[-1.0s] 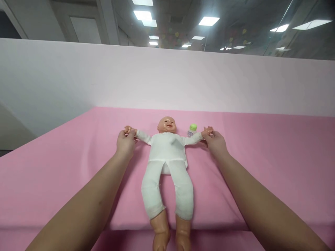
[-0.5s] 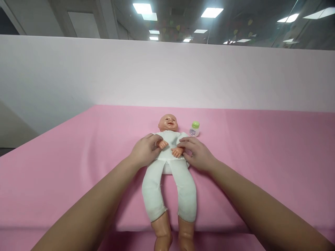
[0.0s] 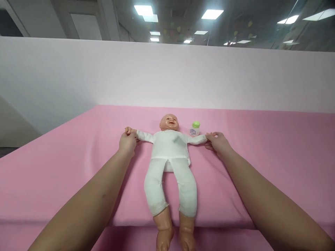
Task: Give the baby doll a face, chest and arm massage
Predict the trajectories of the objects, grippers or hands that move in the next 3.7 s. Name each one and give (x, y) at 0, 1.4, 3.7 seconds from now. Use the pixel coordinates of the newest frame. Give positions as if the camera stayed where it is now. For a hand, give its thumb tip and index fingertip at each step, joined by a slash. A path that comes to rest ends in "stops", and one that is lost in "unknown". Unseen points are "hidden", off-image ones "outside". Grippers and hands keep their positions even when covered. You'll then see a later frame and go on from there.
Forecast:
left hand: (137, 131)/(136, 131) (141, 129)/(140, 129) (131, 129)/(124, 129)

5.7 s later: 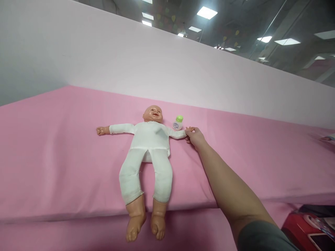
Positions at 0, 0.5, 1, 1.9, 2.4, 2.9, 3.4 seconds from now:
right hand: (185, 130)/(190, 129) (185, 131)/(189, 129) (185, 131)/(189, 129) (186, 128)/(193, 124) (167, 138)/(163, 133) (178, 129)/(180, 123) (186, 130)/(191, 128)

